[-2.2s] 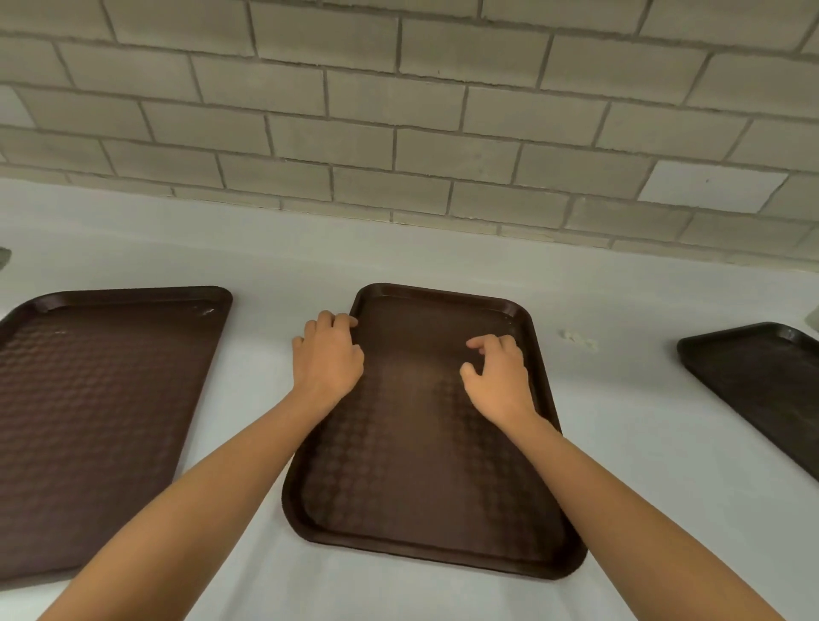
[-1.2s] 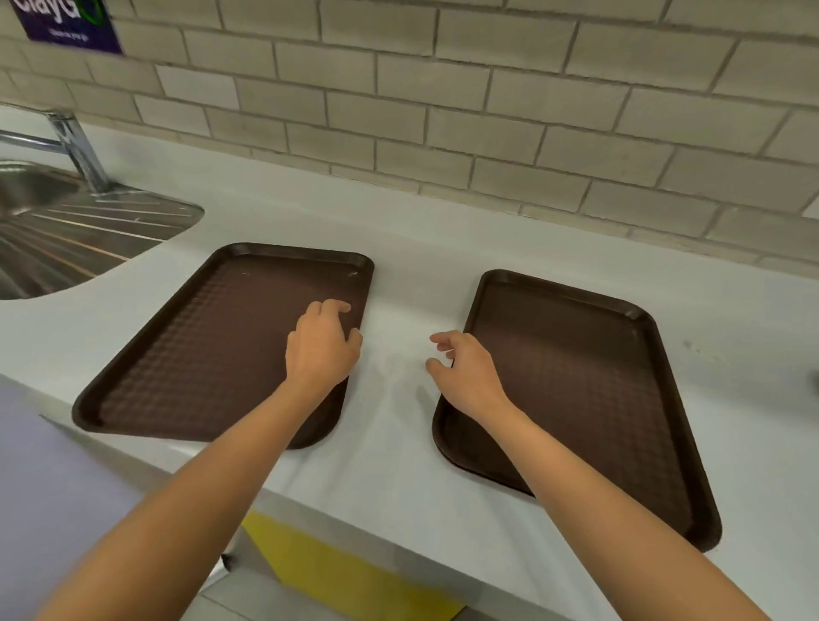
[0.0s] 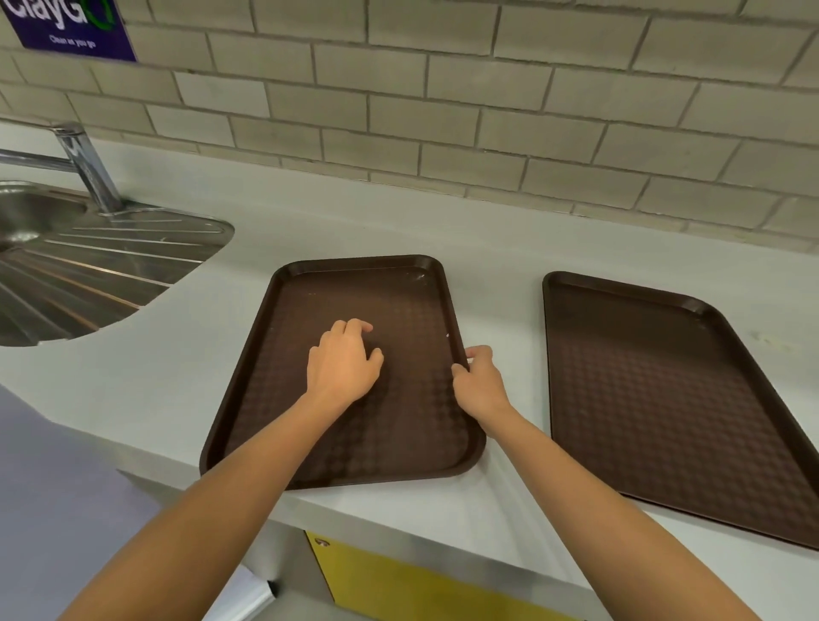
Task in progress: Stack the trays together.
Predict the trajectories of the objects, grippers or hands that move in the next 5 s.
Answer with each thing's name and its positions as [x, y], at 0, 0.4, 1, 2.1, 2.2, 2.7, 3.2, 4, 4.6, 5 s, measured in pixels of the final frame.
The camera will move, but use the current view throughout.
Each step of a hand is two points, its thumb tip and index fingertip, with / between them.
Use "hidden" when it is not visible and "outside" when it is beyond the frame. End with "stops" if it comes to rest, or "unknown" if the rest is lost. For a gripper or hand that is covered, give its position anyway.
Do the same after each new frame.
reddish-brown plastic tray: [356, 359] [422, 355] [579, 346] [647, 381] [647, 381] [638, 385] [638, 386] [628, 383] stops
left hand: [378, 342]/[367, 319] [408, 336]/[395, 311] [502, 328]/[487, 303] [567, 349]/[560, 329] [567, 347]/[561, 328] [560, 342]/[548, 329] [561, 349]/[549, 331] [683, 348]/[677, 312] outside outside
right hand: [458, 362]/[461, 353] [531, 354]/[532, 344] [728, 372]/[727, 361] [803, 416]/[798, 407] [801, 414]/[796, 406] [788, 419]/[787, 407] [787, 420]/[789, 394] [808, 402]/outside outside outside

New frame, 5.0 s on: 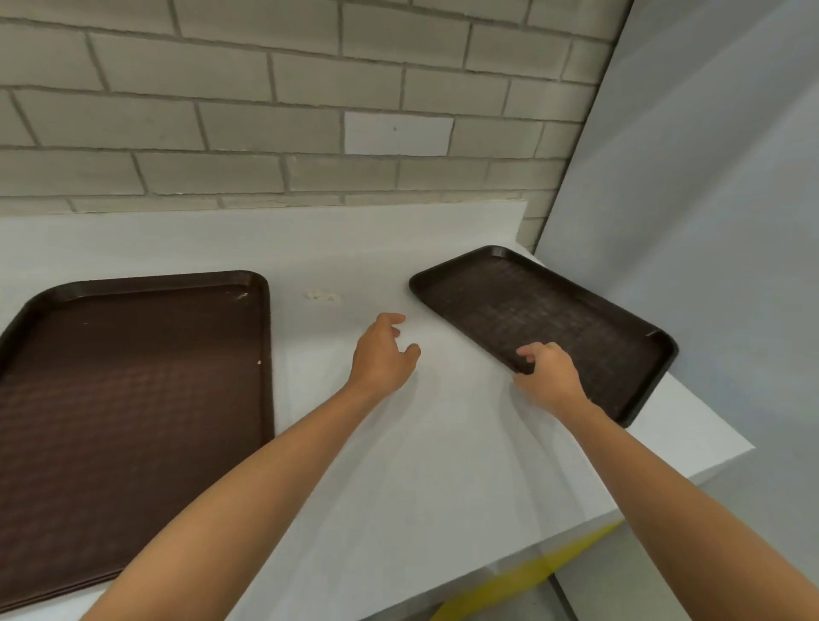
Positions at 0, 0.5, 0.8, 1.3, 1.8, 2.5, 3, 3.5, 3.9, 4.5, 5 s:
scuffed dark brown tray: [540, 325] [542, 321] [527, 321] [482, 327] [375, 339] [201, 370] [156, 401] [157, 403] [161, 404] [161, 406] [172, 409]
left hand: [417, 341]/[400, 315] [482, 347]/[456, 337] [480, 326]/[488, 339] [420, 309]/[435, 321] [281, 310]/[309, 319] outside/[25, 376] outside outside outside outside [42, 358]/[18, 324]
right hand: [516, 375]/[518, 349] [516, 359]/[507, 345] [493, 353]/[481, 341] [492, 323]/[491, 316] [430, 328]/[448, 305] [305, 342]/[316, 345] [260, 363]/[275, 365] [260, 365]/[270, 354] [257, 359]/[266, 331] [253, 360]/[265, 332] [249, 353]/[268, 326]

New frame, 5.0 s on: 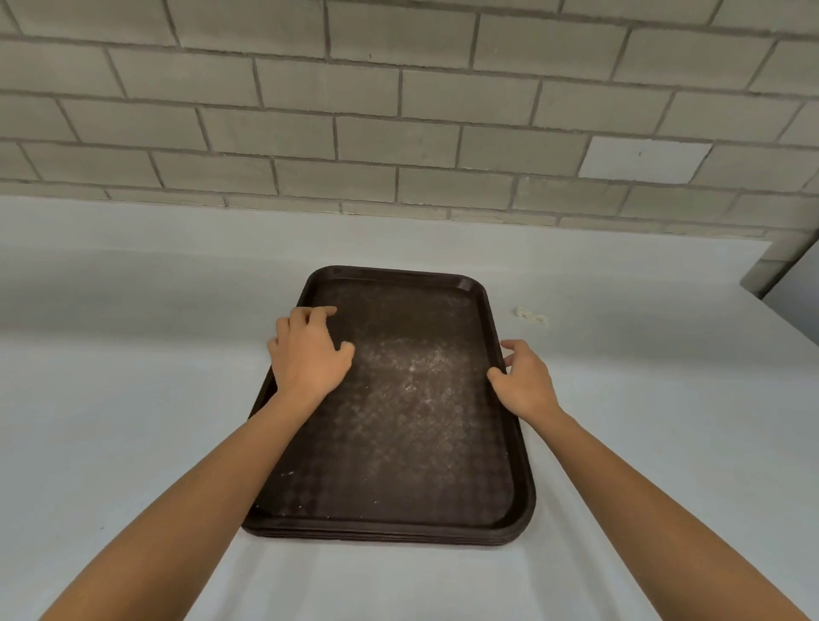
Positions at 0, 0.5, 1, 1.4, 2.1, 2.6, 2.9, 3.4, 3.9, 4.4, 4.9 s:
reddish-brown plastic tray: [392, 401] [393, 403] [408, 402] [469, 396] [657, 405] [681, 404] [642, 396] [648, 396] [682, 395] [701, 392] [725, 386]
brown plastic tray: [392, 406] [395, 407] [409, 406] [472, 400] [669, 411] [694, 409] [654, 400] [658, 400] [693, 398] [712, 396] [736, 389]
scuffed dark brown tray: [392, 392] [392, 395] [408, 394] [469, 388] [658, 398] [682, 397] [643, 389] [649, 389] [683, 388] [702, 385] [726, 379]
left hand: [344, 336]/[329, 305] [300, 351]/[277, 355] [307, 362]/[298, 362] [371, 352]/[364, 350] [558, 360]/[548, 358] [585, 355]/[570, 349] [553, 349]/[538, 344] [558, 350]/[541, 344] [590, 343]/[572, 341] [612, 338]/[591, 337] [634, 335]/[614, 332]
right hand: [487, 363]/[500, 340] [487, 359]/[496, 351] [508, 364]/[515, 368] [572, 363]/[576, 367] [766, 376]/[761, 385] [792, 377]/[788, 383] [745, 368]/[742, 372] [745, 365]/[741, 371] [780, 367]/[774, 373] [806, 367]/[801, 364] outside

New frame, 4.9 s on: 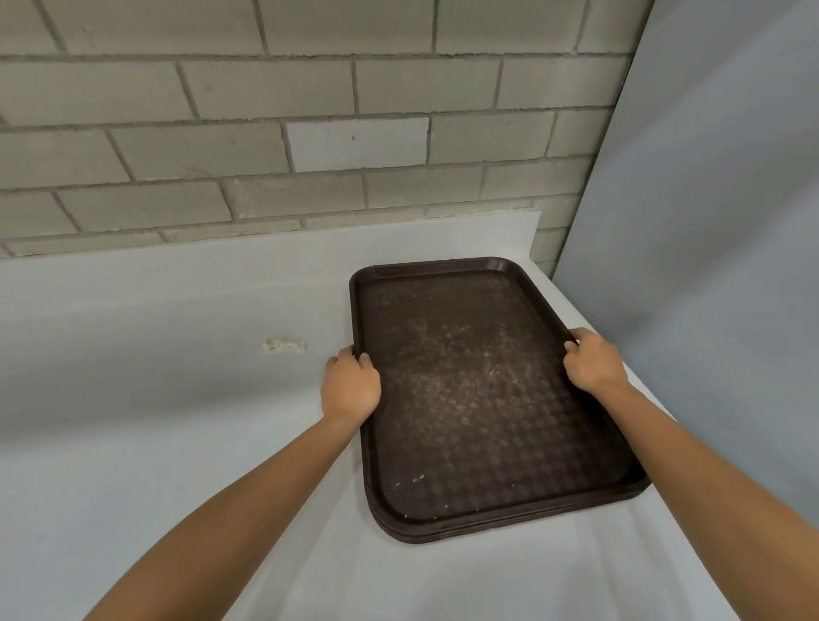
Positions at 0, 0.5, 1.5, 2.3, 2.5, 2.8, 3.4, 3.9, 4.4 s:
reddish-brown plastic tray: [470, 387] [478, 381] [508, 368] stops
brown plastic tray: [470, 392] [477, 386] [508, 373] stops
scuffed dark brown tray: [470, 379] [478, 373] [509, 360] stops
left hand: [360, 351]/[356, 347] [378, 347]/[367, 333] [418, 341]/[402, 326] [417, 334]/[404, 326] stops
right hand: [569, 343]/[570, 333] [580, 338]/[583, 332] [613, 327]/[608, 316] [617, 331]/[618, 325] [618, 330]/[618, 325] [619, 330]/[616, 326] [619, 328]/[617, 321] stops

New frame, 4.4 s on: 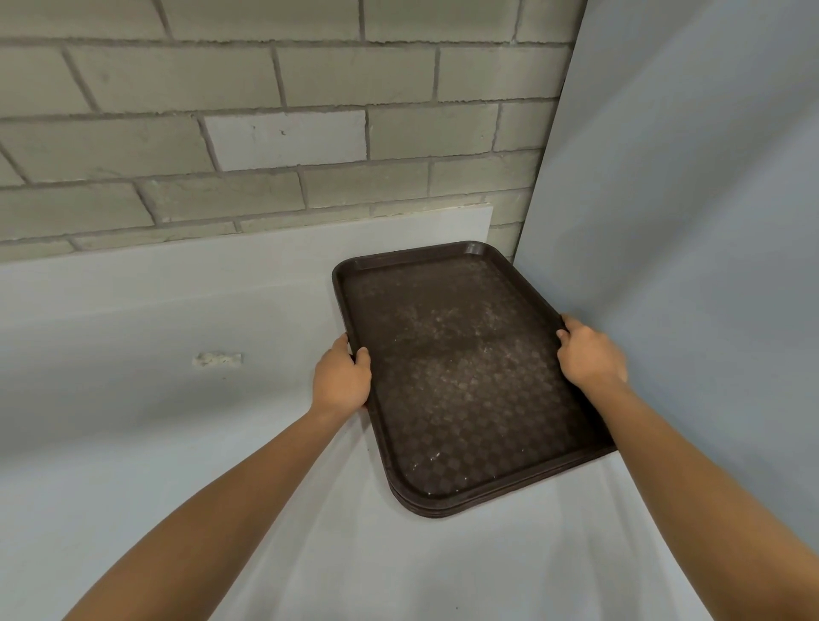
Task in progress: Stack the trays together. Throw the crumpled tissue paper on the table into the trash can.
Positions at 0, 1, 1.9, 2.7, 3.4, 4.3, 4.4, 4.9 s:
crumpled tissue paper: [218, 360] [218, 360] [218, 360] [218, 360] [243, 363] [288, 473] [312, 513] outside
left hand: [363, 342]/[352, 331] [365, 345]/[354, 339] [363, 345]/[352, 340] [282, 343]/[270, 324] [222, 360]/[231, 349] [263, 491]/[259, 483] [292, 535]/[287, 530] outside
right hand: [566, 329]/[565, 314] [565, 331]/[572, 327] [564, 332]/[573, 341] [422, 299]/[433, 282] [265, 359]/[276, 344] [252, 512]/[254, 475] [277, 561]/[279, 521] outside

